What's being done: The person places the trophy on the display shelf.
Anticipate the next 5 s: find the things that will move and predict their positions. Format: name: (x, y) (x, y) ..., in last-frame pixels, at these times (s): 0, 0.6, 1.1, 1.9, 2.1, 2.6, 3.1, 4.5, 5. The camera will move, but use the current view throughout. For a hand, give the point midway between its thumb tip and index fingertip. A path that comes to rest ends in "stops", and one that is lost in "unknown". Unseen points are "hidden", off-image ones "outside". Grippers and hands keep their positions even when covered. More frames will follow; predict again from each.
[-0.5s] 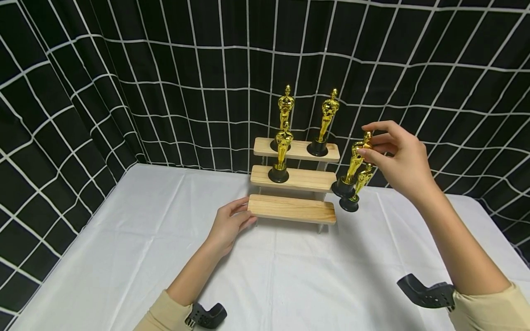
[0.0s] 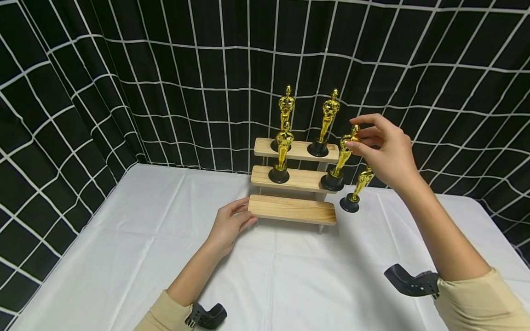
gold statuette trophy with black base: (342, 160) (324, 156) stops
right hand: (353, 136) (335, 133) (330, 136) (337, 143) (340, 148) (352, 167) (363, 181) (367, 171) (371, 174)

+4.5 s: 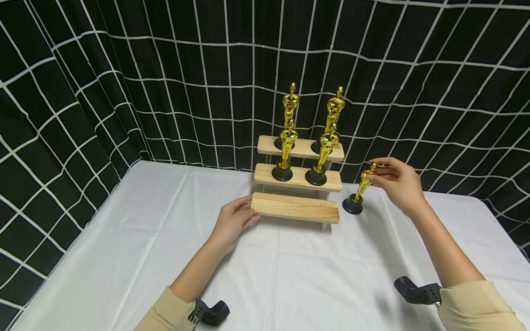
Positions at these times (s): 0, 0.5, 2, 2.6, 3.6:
gold statuette trophy with black base: (362, 189) (367, 195) (352, 193) (321, 190) (284, 186)
right hand: (371, 170) (375, 173) (360, 171) (334, 164) (297, 163)

